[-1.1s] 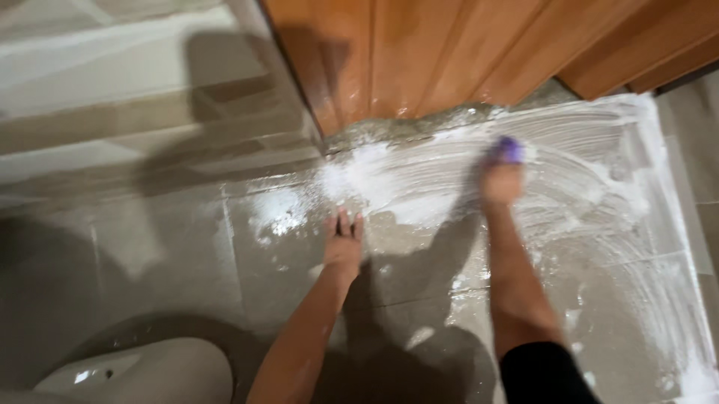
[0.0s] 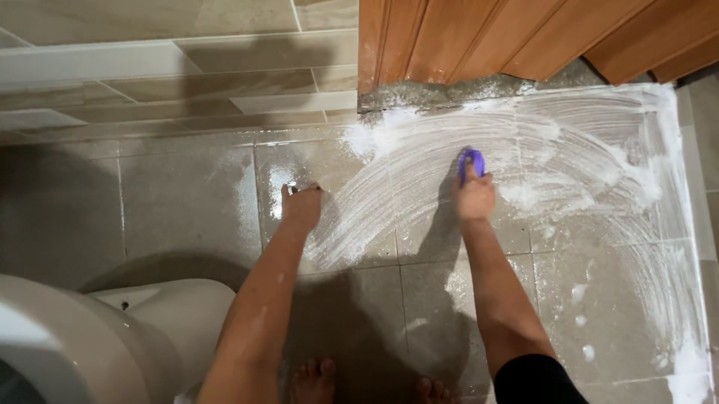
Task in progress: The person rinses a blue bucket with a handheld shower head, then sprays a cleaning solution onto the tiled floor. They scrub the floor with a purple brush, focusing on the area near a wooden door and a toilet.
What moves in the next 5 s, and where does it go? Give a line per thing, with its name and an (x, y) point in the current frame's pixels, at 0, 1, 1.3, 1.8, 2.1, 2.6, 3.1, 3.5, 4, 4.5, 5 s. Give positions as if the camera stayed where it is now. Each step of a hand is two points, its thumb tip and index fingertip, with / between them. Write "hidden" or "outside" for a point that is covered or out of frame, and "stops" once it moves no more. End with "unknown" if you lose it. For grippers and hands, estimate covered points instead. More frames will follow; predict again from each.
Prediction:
purple scrub brush: (471, 165) (263, 182) (262, 193) (280, 211) (264, 270) (515, 213) (539, 260) (409, 261) (471, 241) (539, 219) (532, 144)
left hand: (310, 201)/(318, 193) (360, 178)/(370, 174) (363, 178)/(370, 179) (375, 185)/(381, 188) (362, 175)/(369, 177) (345, 176)/(347, 188) (351, 188)/(364, 186) (372, 186)/(385, 179) (379, 192)/(389, 180) (373, 186)/(383, 174) (385, 186)/(396, 173)
right hand: (441, 179)/(455, 162) (262, 199)/(275, 195) (267, 201)/(276, 198) (287, 197)/(295, 193) (304, 226)/(311, 219) (464, 226)/(473, 221) (467, 264)/(477, 257) (411, 274)/(423, 271) (349, 264)/(352, 256) (496, 228)/(508, 224) (520, 149)/(519, 159)

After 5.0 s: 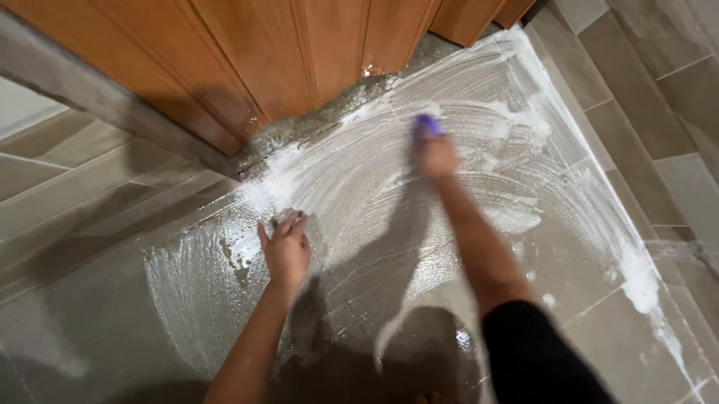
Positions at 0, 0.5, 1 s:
purple scrub brush: (427, 128) (481, 215) (506, 217)
left hand: (301, 233)/(306, 216) (365, 249)/(372, 209) (373, 258)/(373, 210)
right hand: (419, 137)/(423, 145) (481, 241)/(485, 234) (512, 231)/(517, 225)

